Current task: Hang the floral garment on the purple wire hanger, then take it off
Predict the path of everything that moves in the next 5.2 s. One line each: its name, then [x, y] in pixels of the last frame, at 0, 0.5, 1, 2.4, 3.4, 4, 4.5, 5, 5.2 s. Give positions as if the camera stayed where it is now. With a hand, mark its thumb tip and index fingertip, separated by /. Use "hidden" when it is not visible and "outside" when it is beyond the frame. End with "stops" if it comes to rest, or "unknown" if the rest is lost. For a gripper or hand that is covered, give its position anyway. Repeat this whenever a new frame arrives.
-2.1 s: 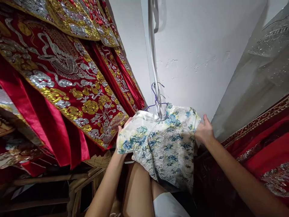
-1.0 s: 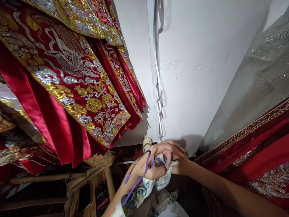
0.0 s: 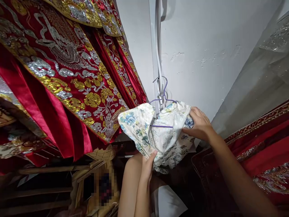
white floral garment: [159, 134] [162, 134] [158, 133] [165, 132] [159, 127] [163, 155] [169, 161] [163, 144] [160, 142]
left hand: [156, 150]/[152, 143] [163, 160]/[157, 151] [161, 159]/[156, 153] [174, 171]/[177, 171] [119, 122]/[122, 120] [144, 151]/[147, 154] [161, 154]/[164, 145] unknown
right hand: [181, 126]/[181, 111] [164, 161]/[169, 163] [172, 157]/[173, 167] [173, 115]/[170, 120] [172, 142]/[173, 150] [167, 156]/[169, 166] [166, 153]/[162, 150] [172, 123]/[166, 113] [172, 119]/[167, 114]

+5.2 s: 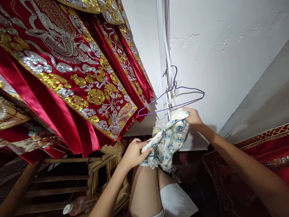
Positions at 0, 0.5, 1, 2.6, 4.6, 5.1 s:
white floral garment: [168, 140] [174, 136] [176, 136] [182, 136] [170, 135] [171, 130]
left hand: [152, 148]/[145, 155] [148, 137]/[146, 141] [147, 127]/[145, 131] [140, 108]/[140, 116] [162, 154]/[167, 148] [158, 155]/[150, 152]
right hand: [182, 116]/[176, 110] [201, 121]/[198, 120] [205, 123]/[203, 123] [224, 102]/[204, 108] [174, 157]/[174, 165] [186, 156]/[188, 169]

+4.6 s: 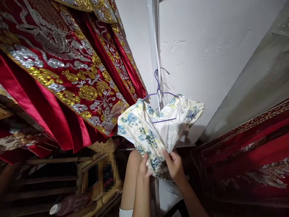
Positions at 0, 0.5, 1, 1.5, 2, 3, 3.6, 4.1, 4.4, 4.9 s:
white floral garment: [160, 131] [162, 127] [170, 125] [165, 128] [155, 122] [164, 122] [179, 144] [173, 159] [168, 144] [176, 137]
left hand: [152, 148]/[157, 144] [149, 151]/[142, 149] [173, 158]/[175, 162] [170, 156]/[172, 158] [170, 140]/[171, 132] [124, 120]/[125, 124] [166, 145]/[165, 146] [172, 150]/[176, 151] [171, 140]/[174, 141] [164, 144]/[163, 146]
right hand: [163, 151]/[163, 159] [174, 150]/[175, 161] [172, 154]/[173, 161] [166, 110]/[167, 118] [166, 105]/[166, 112] [168, 150]/[168, 158] [177, 157]/[183, 166] [175, 140]/[170, 145] [170, 149]/[166, 141] [172, 119]/[173, 122]

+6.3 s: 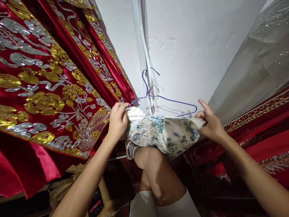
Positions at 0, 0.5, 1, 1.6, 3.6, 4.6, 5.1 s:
white floral garment: [163, 133] [166, 132] [160, 128] [154, 141] [161, 130] [154, 133] [156, 128]
purple wire hanger: [153, 104] [149, 102] [151, 100] [119, 121] [150, 98] [157, 109] [157, 109]
left hand: [126, 112]/[132, 106] [128, 112]/[129, 107] [112, 125]/[116, 127] [125, 123]/[128, 121] [156, 141]/[150, 133] [160, 160]/[157, 150] [168, 170]/[162, 157]

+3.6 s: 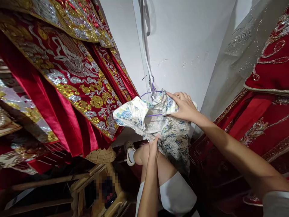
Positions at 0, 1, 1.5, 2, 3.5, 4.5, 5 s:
white floral garment: [163, 124] [158, 128] [159, 124] [162, 124] [163, 125] [159, 126] [167, 154]
purple wire hanger: [153, 98] [157, 103] stops
left hand: [160, 134]/[155, 130] [164, 148]/[161, 143] [170, 157]/[165, 147] [168, 154]/[170, 156] [155, 112]/[157, 112] [120, 130]/[122, 131] [154, 142]/[156, 146]
right hand: [165, 115]/[166, 94] [166, 147]/[170, 153] [168, 152]/[168, 156] [169, 152]/[171, 157] [158, 112]/[160, 118] [168, 142]/[173, 148] [167, 143]/[167, 150]

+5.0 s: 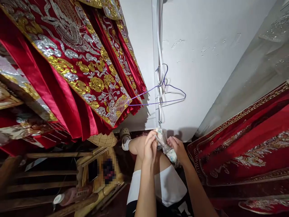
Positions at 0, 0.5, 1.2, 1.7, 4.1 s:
white floral garment: [166, 148] [170, 149] [172, 142] [166, 128] [164, 116]
left hand: [155, 135]/[156, 139] [166, 137]/[168, 134] [158, 150]/[152, 149] [137, 127]/[137, 126] [126, 103]/[138, 103]
right hand: [168, 137]/[167, 144] [166, 151]/[168, 152] [181, 128]/[184, 128] [176, 105]/[174, 107] [193, 100]/[186, 100]

